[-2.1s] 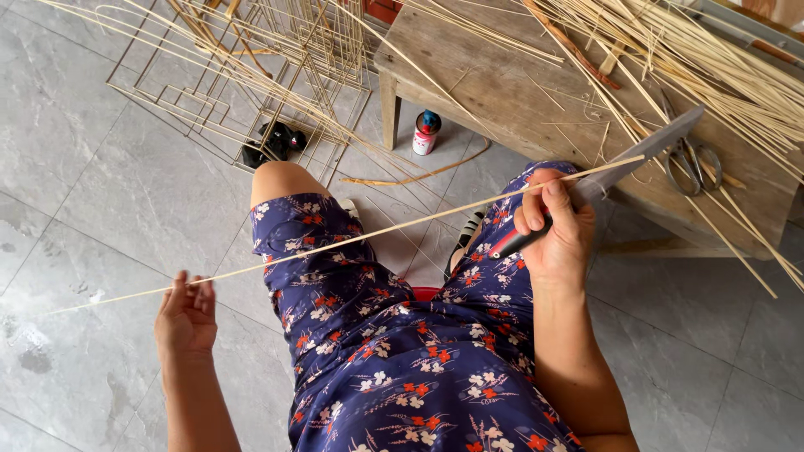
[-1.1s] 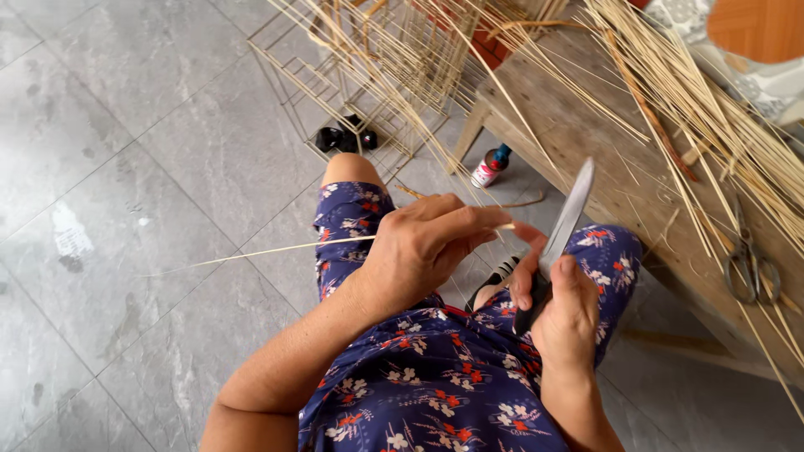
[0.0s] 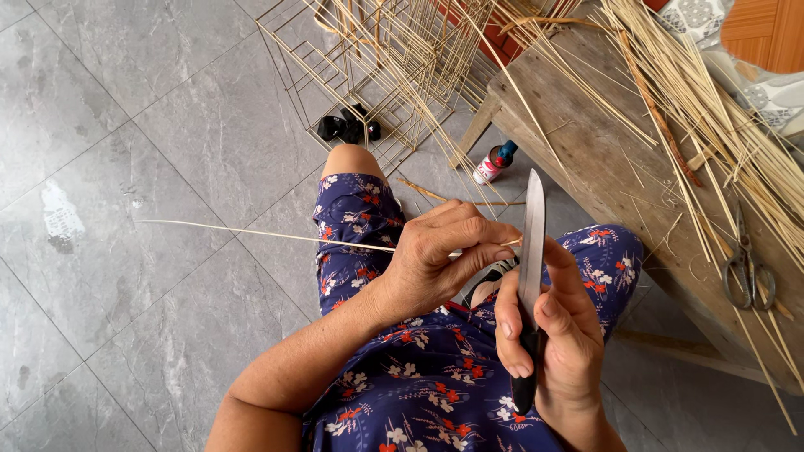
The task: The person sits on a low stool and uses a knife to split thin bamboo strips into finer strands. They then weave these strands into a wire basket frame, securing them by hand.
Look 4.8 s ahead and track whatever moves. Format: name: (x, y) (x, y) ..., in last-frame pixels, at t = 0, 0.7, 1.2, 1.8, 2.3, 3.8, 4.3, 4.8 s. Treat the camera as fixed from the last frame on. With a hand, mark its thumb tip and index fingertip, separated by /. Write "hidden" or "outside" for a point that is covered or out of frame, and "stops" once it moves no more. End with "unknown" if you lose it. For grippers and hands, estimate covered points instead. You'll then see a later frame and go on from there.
black-handled knife: (529, 291) (532, 290) (535, 279) (547, 290) (546, 288) (545, 262) (515, 262) (523, 254)
long thin bamboo strip: (337, 242) (340, 239) (350, 232) (353, 232) (357, 226) (410, 245) (475, 225) (493, 219)
left hand: (509, 255)/(515, 234) (504, 238)/(523, 220) (510, 226)/(532, 207) (534, 244)/(539, 223) (531, 242)/(542, 221) (468, 242)/(502, 221) (490, 229)/(498, 221) (499, 227)/(507, 214)
right hand: (553, 296)/(531, 232) (558, 290)/(535, 227) (561, 281)/(545, 214) (578, 296)/(550, 220) (572, 294)/(555, 224) (569, 245)/(539, 207) (534, 242)/(508, 212) (548, 233)/(519, 209)

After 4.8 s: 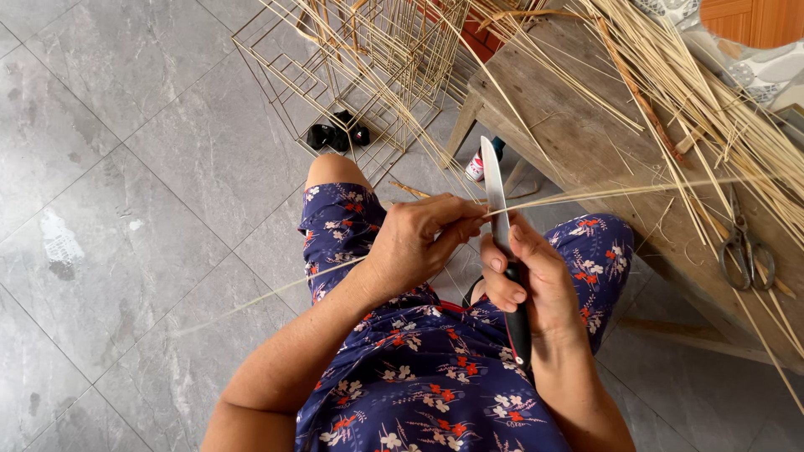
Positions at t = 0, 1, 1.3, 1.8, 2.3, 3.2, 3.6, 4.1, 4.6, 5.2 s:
black-handled knife: (505, 251) (517, 252) (501, 255) (512, 252) (496, 249) (520, 249) (525, 246) (515, 245) (513, 248) (524, 246)
long thin bamboo strip: (471, 218) (511, 207) (520, 202) (531, 202) (531, 189) (546, 196) (554, 192) (557, 187) (563, 183) (572, 193)
left hand: (477, 226)/(484, 212) (479, 228)/(487, 212) (474, 225)/(481, 213) (472, 228)/(480, 216) (475, 222)/(480, 210) (485, 226)/(485, 217) (481, 227)/(487, 215) (490, 220)/(493, 211) (493, 217)/(498, 203) (486, 221)/(487, 216)
right hand: (527, 228)/(498, 206) (532, 234)/(507, 206) (520, 232)/(495, 206) (522, 234)/(500, 208) (514, 229)/(490, 206) (533, 228)/(509, 212) (539, 225)/(517, 212) stops

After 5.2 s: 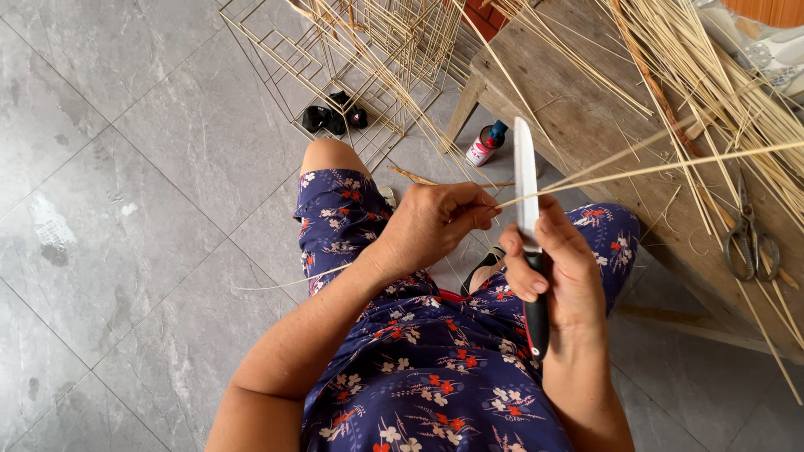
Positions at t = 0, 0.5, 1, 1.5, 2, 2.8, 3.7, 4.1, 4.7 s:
black-handled knife: (530, 239) (519, 239) (518, 242) (521, 240) (527, 234) (529, 232) (504, 238) stops
long thin bamboo strip: (582, 183) (586, 174) (590, 173) (597, 169) (613, 164) (624, 144) (625, 121) (619, 109) (596, 76)
left hand: (491, 212)/(492, 206) (492, 209)/(493, 201) (496, 206)/(498, 195) (487, 214)/(492, 202) (481, 212)/(484, 205) (480, 210)/(485, 205) (482, 210)/(485, 201) (485, 207)/(490, 193) (472, 196)/(477, 191)
right hand: (546, 218)/(521, 198) (539, 217)/(514, 200) (538, 218)/(512, 201) (539, 215)/(515, 198) (547, 213)/(522, 194) (541, 212)/(519, 191) (524, 214)/(502, 193) (524, 215)/(503, 193) (513, 211)/(504, 193)

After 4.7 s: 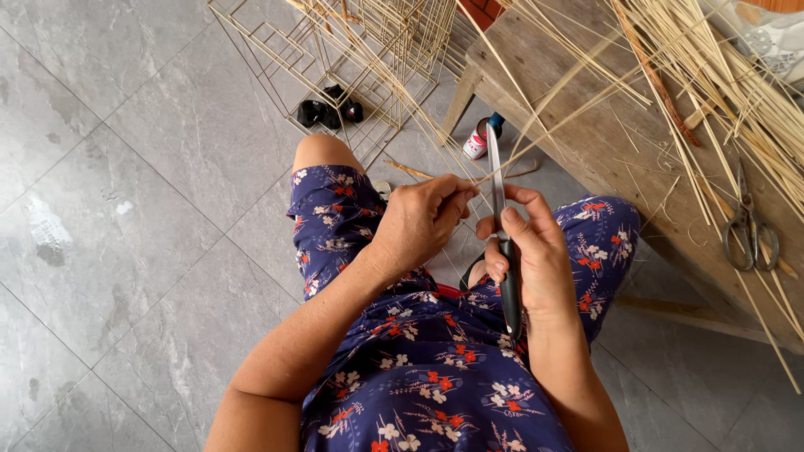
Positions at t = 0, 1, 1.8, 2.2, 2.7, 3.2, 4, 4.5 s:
black-handled knife: (502, 232) (756, 288) outside (467, 320) (556, 241) (516, 199) (740, 198) (535, 168)
long thin bamboo strip: (590, 69) (402, 124) (383, 149) (476, 134) (426, 133) (428, 116) (415, 93) (487, 116)
fine bamboo strand: hidden (613, 200) (703, 300) (376, 335) (337, 308) (397, 275) hidden hidden
left hand: (467, 194)/(472, 189) (356, 187)/(370, 180) (361, 211)/(378, 219) (424, 217)/(445, 227) (394, 242)/(411, 253) (366, 259)/(391, 267) (332, 257)/(356, 259) (373, 254)/(398, 255)
right hand: (509, 208)/(500, 190) (759, 270)/(770, 266) outside (469, 337)/(463, 302) (541, 219)/(517, 209) (494, 181)/(485, 178) (754, 139)/(751, 141) (530, 147)/(506, 132)

